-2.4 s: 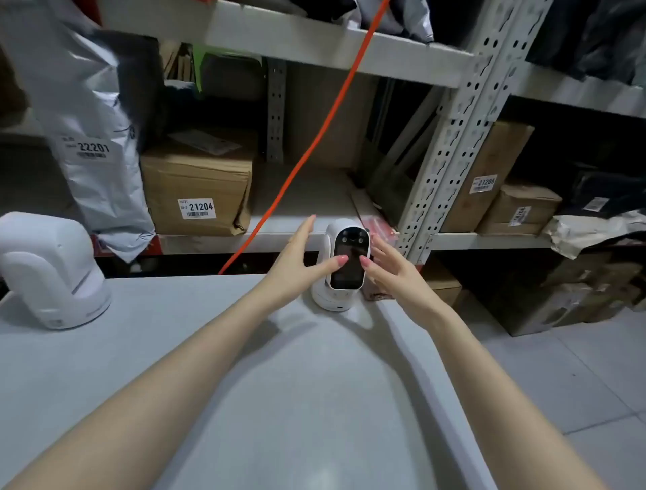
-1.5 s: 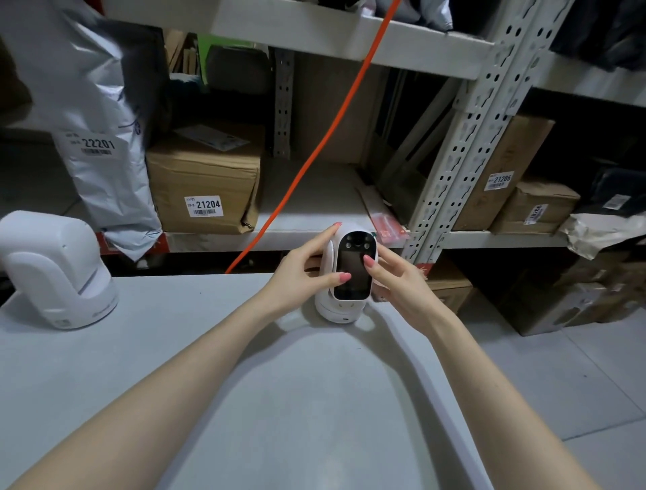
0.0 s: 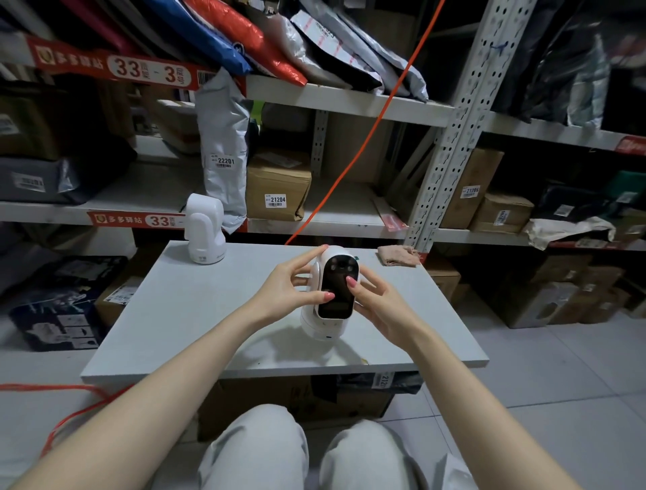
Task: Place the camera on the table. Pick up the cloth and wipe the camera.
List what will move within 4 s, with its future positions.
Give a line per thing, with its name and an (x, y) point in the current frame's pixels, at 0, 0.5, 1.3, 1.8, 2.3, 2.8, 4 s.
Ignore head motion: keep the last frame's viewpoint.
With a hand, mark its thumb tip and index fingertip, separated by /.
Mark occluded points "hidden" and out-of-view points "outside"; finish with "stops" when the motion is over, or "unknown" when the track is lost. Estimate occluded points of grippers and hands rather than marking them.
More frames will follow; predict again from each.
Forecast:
white camera with black screen: (331, 292) (327, 308) (323, 313) stops
pink cloth: (398, 256) (398, 256) (398, 256) (398, 256) (398, 256) (396, 253) (411, 237)
left hand: (333, 294)/(327, 245) (331, 309)/(327, 259) (338, 278)/(322, 237) (364, 246)/(358, 219) (383, 253)/(385, 234) (389, 260)/(395, 249) (406, 213)/(398, 206)
right hand: (343, 282)/(340, 262) (336, 299)/(336, 275) (351, 298)/(350, 271) (395, 271)/(396, 254) (403, 263)/(407, 250) (393, 263)/(398, 249) (411, 232)/(410, 226)

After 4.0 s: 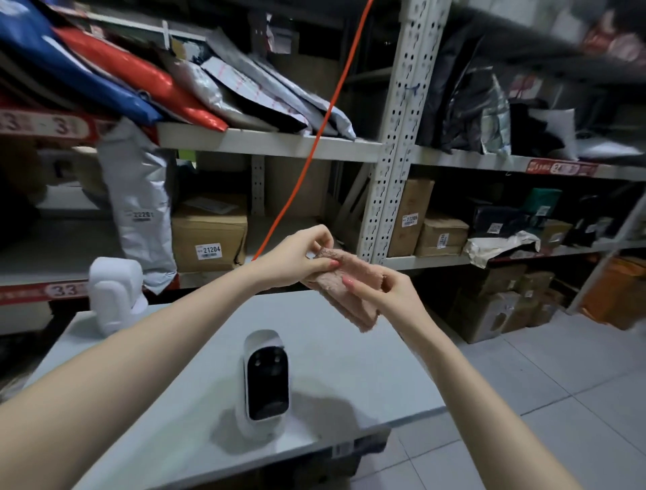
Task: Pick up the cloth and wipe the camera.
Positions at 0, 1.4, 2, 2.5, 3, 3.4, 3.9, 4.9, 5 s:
white camera with black screen: (264, 386) (267, 378) stops
pink cloth: (346, 285) (290, 367) (279, 372) (281, 355) (277, 369) (269, 372) (259, 356) (256, 387) (260, 373)
left hand: (338, 260)/(329, 254) (263, 354)/(271, 321) (258, 351)/(268, 326) (258, 353)/(268, 327) (259, 351)/(269, 327) (247, 342)/(264, 320) (247, 341)/(263, 326) (247, 340)/(268, 326) (250, 341)/(269, 327)
right hand: (344, 282)/(344, 274) (287, 357)/(285, 342) (274, 367)/(272, 361) (282, 359)/(274, 348) (287, 367)/(279, 361) (279, 369)/(276, 356) (263, 354)/(259, 345) (261, 384)/(252, 376) (267, 369)/(261, 361)

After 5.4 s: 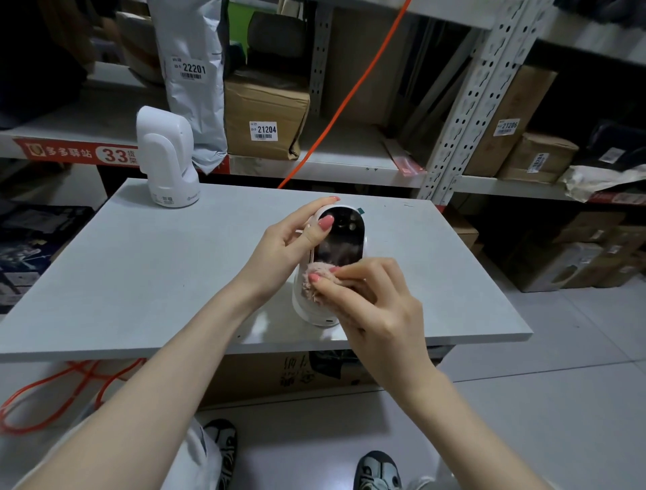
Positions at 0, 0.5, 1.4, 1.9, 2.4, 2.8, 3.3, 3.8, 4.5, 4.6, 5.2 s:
white camera with black screen: (329, 263) (329, 262) (331, 264) (331, 264) (333, 263) (334, 262) (334, 261) (332, 261) (331, 254) (328, 253) (326, 250)
pink cloth: (320, 280) (327, 268) (336, 290) (345, 257) (367, 276) (389, 293) (394, 299) (395, 306) (382, 278) (376, 276) (375, 266)
left hand: (330, 218)/(343, 199) (334, 215)/(345, 204) (332, 221)/(344, 208) (338, 223)/(345, 205) (335, 221)/(343, 205) (347, 247)/(345, 205) (343, 234)/(348, 212) (332, 227)/(348, 219) (336, 216)/(345, 216) (329, 214)/(339, 216) (325, 206)/(328, 216)
right hand: (329, 278)/(318, 268) (336, 267)/(327, 255) (353, 289)/(338, 278) (354, 256)/(346, 242) (371, 277)/(367, 258) (372, 279)/(375, 259) (379, 273)/(382, 255) (378, 289)/(376, 272) (376, 277)/(371, 261) (370, 277)/(368, 263) (363, 264)/(365, 247)

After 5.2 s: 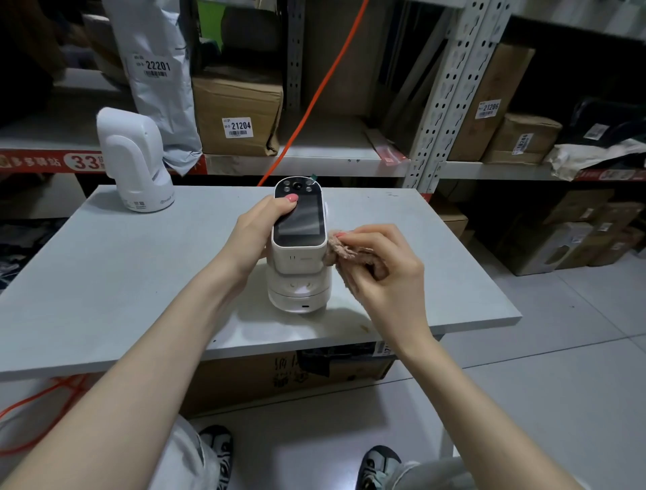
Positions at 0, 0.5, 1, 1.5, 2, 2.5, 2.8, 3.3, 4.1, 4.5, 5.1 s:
pink cloth: (350, 258) (345, 269) (322, 280) (317, 276) (318, 275) (314, 272) (325, 258) (312, 260) (301, 271) (304, 256) (317, 261)
right hand: (339, 257)/(338, 239) (335, 263)/(337, 243) (322, 273)/(309, 262) (329, 268)/(315, 263) (330, 259)/(315, 259) (327, 259)/(316, 258) (334, 244)/(326, 238) (326, 249)/(314, 242) (314, 260)/(306, 258) (318, 244)/(310, 246) (327, 252)/(324, 256)

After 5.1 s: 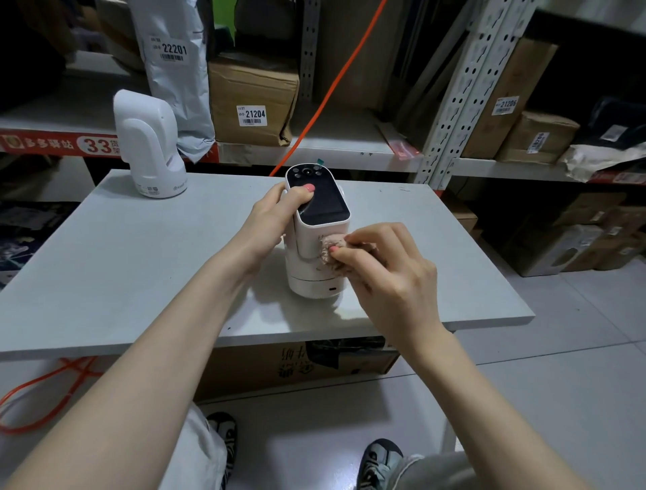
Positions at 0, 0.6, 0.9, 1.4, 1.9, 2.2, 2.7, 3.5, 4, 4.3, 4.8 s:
pink cloth: (336, 252) (317, 272) (338, 271) (358, 262) (363, 257) (361, 239) (359, 232) (363, 235) (360, 238) (367, 261) (361, 252)
left hand: (314, 190)/(317, 201) (323, 194)/(314, 196) (332, 195)/(312, 189) (349, 218)/(302, 157) (336, 221)/(311, 163) (334, 222)/(312, 165) (332, 224)/(314, 168) (335, 226)/(316, 170) (327, 221)/(303, 165) (330, 224)/(312, 168) (329, 220)/(307, 165)
right hand: (347, 243)/(344, 247) (330, 249)/(323, 259) (355, 261)/(346, 260) (362, 257)/(357, 254) (367, 255)/(361, 246) (369, 230)/(361, 226) (370, 220)/(361, 218) (360, 227)/(357, 221) (367, 232)/(360, 223) (365, 249)/(365, 234) (361, 236)/(358, 225)

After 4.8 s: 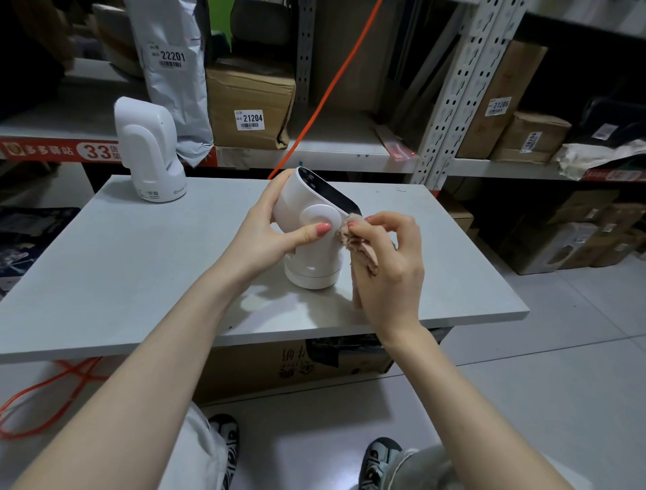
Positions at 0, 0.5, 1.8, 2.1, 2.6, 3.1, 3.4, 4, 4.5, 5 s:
white camera with black screen: (314, 227) (316, 229) (321, 232) (312, 222) (312, 224) (307, 226) (318, 232) (330, 232) (347, 241) (349, 243)
pink cloth: (358, 251) (387, 252) (351, 280) (350, 247) (358, 214) (356, 233) (369, 211) (384, 210) (406, 210) (393, 212)
left hand: (326, 220)/(304, 167) (332, 231)/(306, 171) (316, 260)/(309, 197) (332, 243)/(288, 170) (324, 240)/(304, 176) (323, 255)/(300, 182) (326, 265)/(315, 186) (340, 266)/(331, 187) (352, 265)/(351, 198) (350, 264)/(347, 198)
right hand: (357, 235)/(354, 224) (384, 244)/(383, 225) (361, 236)/(353, 217) (354, 211)/(346, 201) (352, 183)/(357, 167) (338, 211)/(340, 192) (353, 193)/(358, 170) (369, 208)/(371, 182) (389, 204)/(397, 180) (379, 200)/(384, 187)

